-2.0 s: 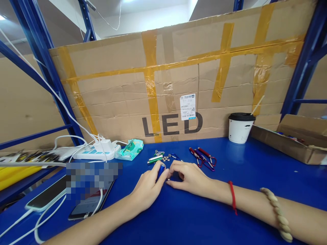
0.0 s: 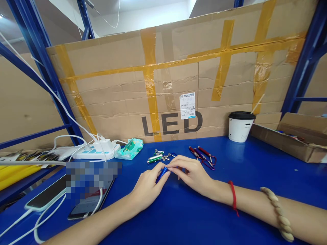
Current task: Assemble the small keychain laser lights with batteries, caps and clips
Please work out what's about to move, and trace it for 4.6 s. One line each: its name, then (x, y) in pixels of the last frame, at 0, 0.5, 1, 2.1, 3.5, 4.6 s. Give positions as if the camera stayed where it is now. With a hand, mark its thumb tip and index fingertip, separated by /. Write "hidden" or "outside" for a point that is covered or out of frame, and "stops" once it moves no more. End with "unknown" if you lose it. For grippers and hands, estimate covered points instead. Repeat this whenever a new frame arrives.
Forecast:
right hand: (170, 168)/(166, 170) (169, 172)/(166, 171) (169, 173)/(167, 174) (167, 179)/(163, 160) (171, 171)/(165, 162) (174, 169)/(169, 163)

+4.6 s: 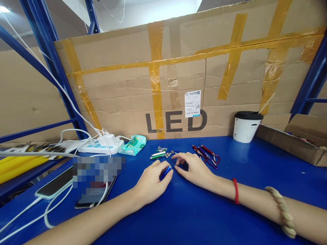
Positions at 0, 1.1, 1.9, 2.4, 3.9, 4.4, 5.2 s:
left hand: (171, 169)/(170, 175) (171, 170)/(170, 175) (172, 168)/(169, 175) (172, 169)/(169, 177) (174, 170)/(172, 172) (172, 168)/(173, 168) (170, 168)/(174, 169)
right hand: (177, 166)/(172, 160) (173, 167)/(170, 162) (173, 169)/(171, 167) (173, 169)/(176, 172) (174, 167)/(171, 166) (175, 165)/(171, 164) (174, 170)/(171, 167)

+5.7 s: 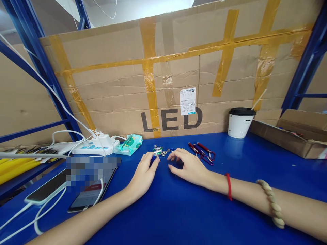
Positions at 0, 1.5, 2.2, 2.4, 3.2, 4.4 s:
blue laser light body: (153, 160) (155, 162) (156, 163) (156, 164) (159, 166) (158, 160)
silver button battery: hidden (165, 155) (167, 164) (167, 165) (165, 162) hidden
left hand: (159, 157)/(161, 160) (162, 159)/(163, 165) (163, 159)/(163, 166) (163, 159)/(164, 167) (166, 164)/(168, 168) (163, 158)/(163, 167)
right hand: (170, 166)/(169, 161) (170, 164)/(164, 157) (168, 166)/(167, 166) (168, 166)/(167, 166) (169, 165)/(164, 164) (171, 160)/(169, 146)

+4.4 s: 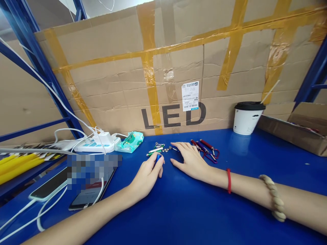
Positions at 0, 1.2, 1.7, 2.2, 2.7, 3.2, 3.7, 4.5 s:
blue laser light body: (158, 159) (159, 161) (162, 167) (166, 176) (169, 182) (170, 183) (172, 183) (172, 184)
left hand: (163, 156)/(164, 165) (165, 159)/(165, 166) (168, 165)/(165, 174) (174, 175)/(166, 182) (176, 180)/(163, 187) (177, 181)/(162, 188) (178, 185)/(164, 192) (178, 187)/(166, 193)
right hand: (172, 158)/(170, 144) (167, 163)/(165, 148) (169, 161)/(164, 151) (170, 160)/(168, 162) (170, 165)/(170, 167) (170, 166)/(169, 165) stops

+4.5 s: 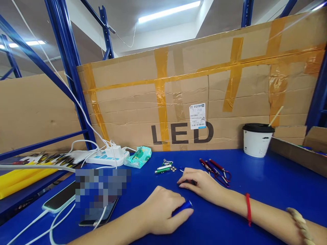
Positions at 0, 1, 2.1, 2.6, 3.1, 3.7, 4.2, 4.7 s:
blue laser light body: (183, 207) (183, 209) (182, 208) (183, 209) (179, 187) (172, 180) (176, 184) (179, 190)
small silver end cap: hidden hidden hidden hidden (184, 184) (182, 176) (181, 182) (184, 189)
left hand: (190, 211)/(177, 216) (190, 213)/(177, 215) (191, 211)/(178, 216) (190, 211)/(177, 217) (182, 190)/(180, 197) (175, 180)/(177, 186) (179, 186)/(182, 190) (182, 192)/(186, 196)
right hand: (180, 184)/(177, 185) (179, 186)/(178, 187) (180, 187)/(179, 188) (180, 187)/(179, 188) (181, 184)/(179, 182) (181, 173)/(180, 174) (181, 184)/(181, 185) (185, 192)/(186, 194)

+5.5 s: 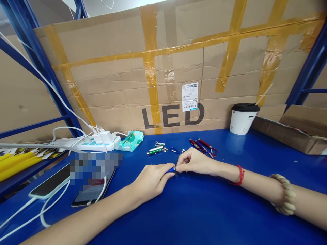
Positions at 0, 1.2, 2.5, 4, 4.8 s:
blue laser light body: (172, 170) (165, 162) (168, 167) (169, 169) (166, 163)
small silver end cap: (176, 169) (170, 161) (173, 167) (174, 169) (170, 162)
left hand: (173, 172)/(177, 172) (168, 162)/(172, 161) (170, 169)/(171, 171) (172, 171)/(173, 173) (169, 164)/(172, 167)
right hand: (174, 171)/(177, 173) (171, 163)/(172, 161) (172, 168)/(173, 169) (171, 170)/(177, 176) (171, 163)/(171, 160)

